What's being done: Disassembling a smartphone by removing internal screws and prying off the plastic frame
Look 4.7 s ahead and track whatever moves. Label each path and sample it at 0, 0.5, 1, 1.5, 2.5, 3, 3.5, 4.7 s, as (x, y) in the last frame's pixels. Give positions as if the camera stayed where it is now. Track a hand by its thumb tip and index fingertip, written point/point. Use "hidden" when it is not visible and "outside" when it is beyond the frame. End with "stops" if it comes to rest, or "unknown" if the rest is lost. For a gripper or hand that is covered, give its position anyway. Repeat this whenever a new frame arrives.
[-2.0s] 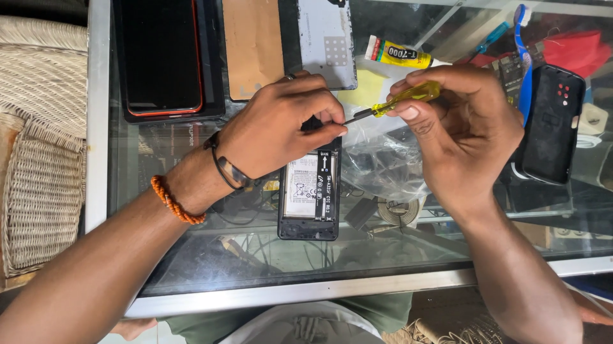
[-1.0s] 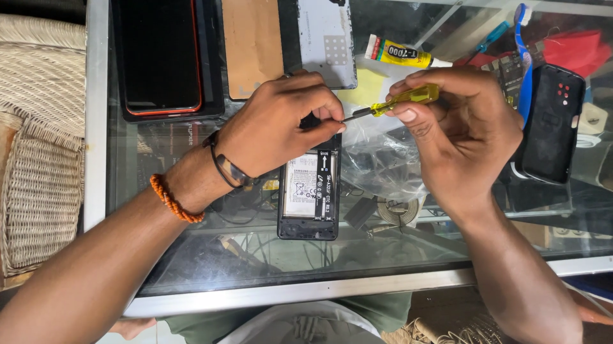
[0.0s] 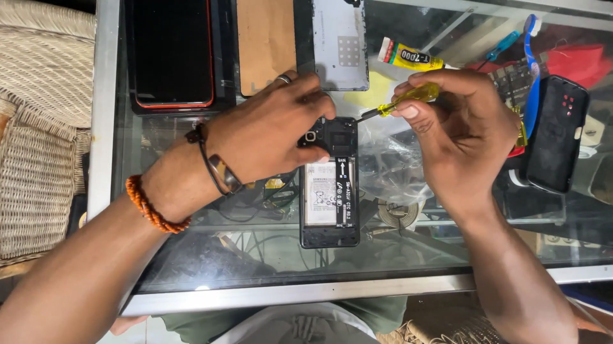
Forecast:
yellow-handled screwdriver: (400, 102) (361, 93) (321, 90) (319, 93) (318, 91) (314, 89) (310, 89) (324, 84)
left hand: (326, 158)/(326, 120) (275, 98)/(317, 100) (284, 89)/(314, 96) (284, 88)/(314, 95) (269, 95)/(313, 92) (323, 109)/(316, 103) (322, 108)/(298, 105) (332, 112)/(313, 101)
right hand: (401, 104)/(422, 83) (364, 93)/(384, 66) (321, 83)/(334, 64) (316, 82)/(331, 66) (304, 88)/(327, 73) (325, 77)/(319, 45) (315, 86)/(308, 63) (302, 88)/(321, 68)

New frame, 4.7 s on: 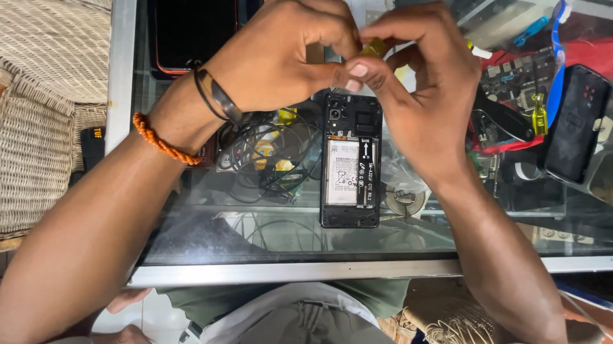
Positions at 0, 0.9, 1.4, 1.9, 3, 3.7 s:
yellow-handled screwdriver: (367, 54) (367, 53) (355, 61) (357, 58) (365, 57) (367, 60)
left hand: (369, 85)/(350, 73) (374, 79)/(355, 77) (366, 102)/(344, 71) (359, 83)/(337, 80) (367, 77)/(340, 74) (368, 98)/(345, 73)
right hand: (347, 55)/(370, 34) (352, 54)/(383, 41) (353, 50)/(367, 36) (359, 50)/(361, 34) (350, 64)/(358, 26) (350, 56)/(370, 50)

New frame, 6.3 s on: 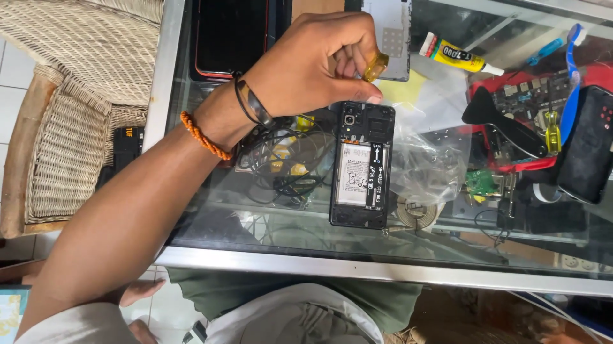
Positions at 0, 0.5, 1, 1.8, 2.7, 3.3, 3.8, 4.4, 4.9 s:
yellow-handled screwdriver: (373, 71) (377, 76) (377, 76) (379, 76) (380, 75) (378, 77) (493, 48) (485, 85) (478, 88)
left hand: (386, 102)/(362, 71) (392, 107)/(367, 75) (390, 106)/(371, 74) (394, 99)/(357, 79) (377, 110)/(355, 87) (357, 231)/(365, 189) (363, 238)/(361, 190) (363, 104)/(410, 100) (379, 108)/(398, 105)

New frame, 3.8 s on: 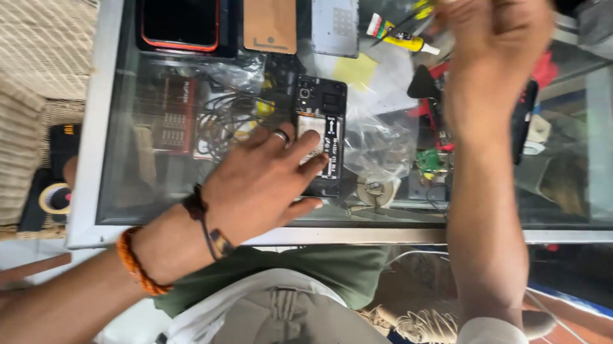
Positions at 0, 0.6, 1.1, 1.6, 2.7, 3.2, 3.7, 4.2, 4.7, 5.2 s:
yellow-handled screwdriver: (414, 13) (415, 56) (410, 60) (422, 86) (417, 101) (415, 102) (410, 104) (417, 96) (399, 50) (343, 37)
left hand: (317, 205)/(312, 159) (308, 72)/(349, 66) (322, 73)/(338, 69) (352, 111)/(345, 96) (351, 103)/(352, 105) (351, 108)/(352, 108) (349, 108)/(351, 107) (335, 95)/(346, 86) (297, 101)/(315, 58) (303, 110)/(308, 73)
right hand: outside/(447, 12) (419, 43)/(427, 41) (412, 50)/(421, 46) (438, 85)/(447, 72) (429, 103)/(439, 88) (426, 104)/(437, 91) (414, 109)/(429, 92) (428, 98)/(442, 83) (413, 36)/(421, 27) (343, 29)/(352, 13)

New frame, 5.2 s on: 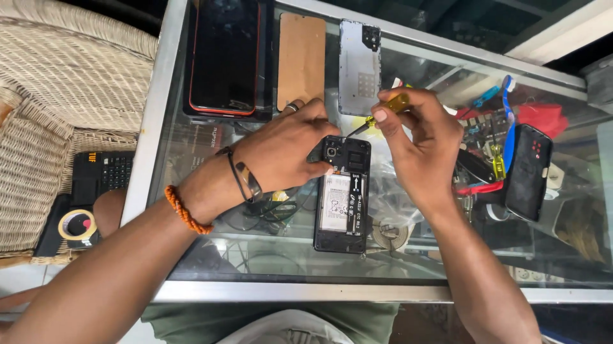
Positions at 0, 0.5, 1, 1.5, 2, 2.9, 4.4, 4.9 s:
yellow-handled screwdriver: (377, 117) (370, 118) (365, 120) (372, 120) (366, 121) (361, 116) (372, 115) (369, 121)
left hand: (331, 171)/(337, 136) (332, 172)/(337, 134) (331, 172)/(337, 134) (358, 128)/(336, 135) (344, 139)/(353, 123) (338, 134)/(341, 137) (360, 124)/(357, 119) (343, 157)/(354, 123)
right hand: (378, 111)/(386, 97) (368, 113)/(377, 98) (350, 122)/(370, 110) (348, 117)/(378, 117) (355, 117)/(362, 109) (355, 115)/(362, 93) (359, 112)/(375, 103) (372, 111)/(377, 101)

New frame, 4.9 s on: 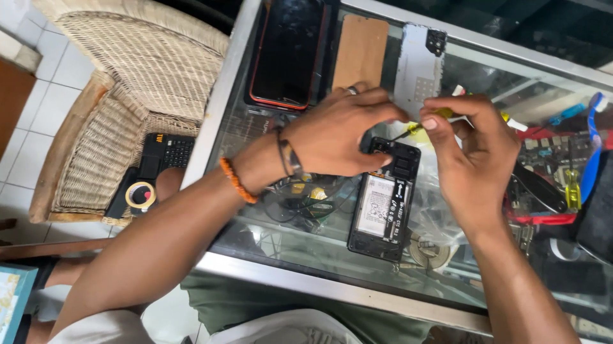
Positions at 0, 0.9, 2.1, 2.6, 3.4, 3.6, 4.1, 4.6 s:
left hand: (388, 160)/(404, 126) (371, 188)/(386, 140) stops
right hand: (426, 114)/(432, 104) (414, 111)/(427, 99) (412, 116)/(426, 98) (407, 116)/(438, 105) (416, 118)/(434, 106) (414, 118)/(444, 107) (422, 118)/(431, 110) (402, 120)/(426, 96)

